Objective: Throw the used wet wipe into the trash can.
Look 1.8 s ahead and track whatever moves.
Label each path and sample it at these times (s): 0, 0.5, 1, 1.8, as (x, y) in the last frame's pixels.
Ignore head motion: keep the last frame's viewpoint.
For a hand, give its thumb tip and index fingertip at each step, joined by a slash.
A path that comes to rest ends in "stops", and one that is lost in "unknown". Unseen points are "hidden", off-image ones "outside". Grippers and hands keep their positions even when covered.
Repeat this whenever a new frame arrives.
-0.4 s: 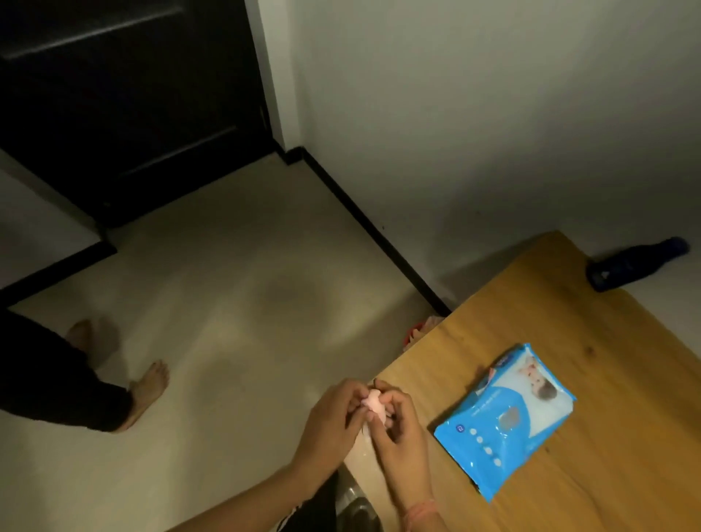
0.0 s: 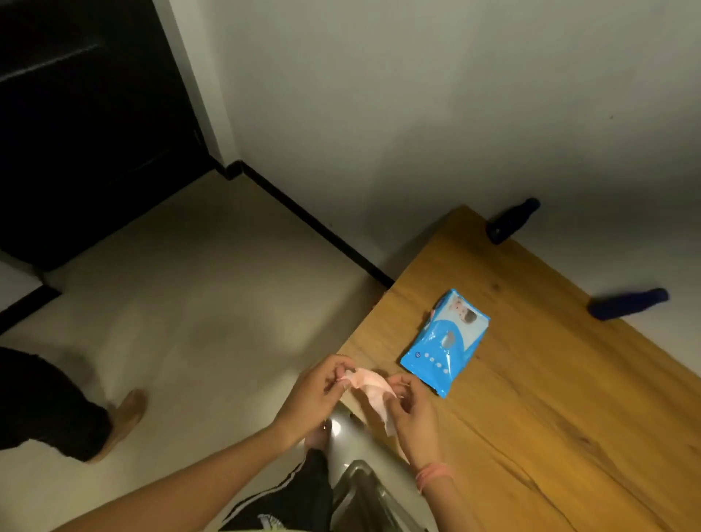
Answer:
crumpled pale pink wet wipe: (372, 388) (317, 487) (268, 304) (341, 280)
left hand: (346, 383)/(355, 372) (297, 475)/(306, 471) (253, 299)/(258, 299) (285, 256)/(298, 254)
right hand: (388, 397)/(386, 387) (332, 502)/(332, 479) (273, 319)/(280, 312) (341, 285)/(340, 283)

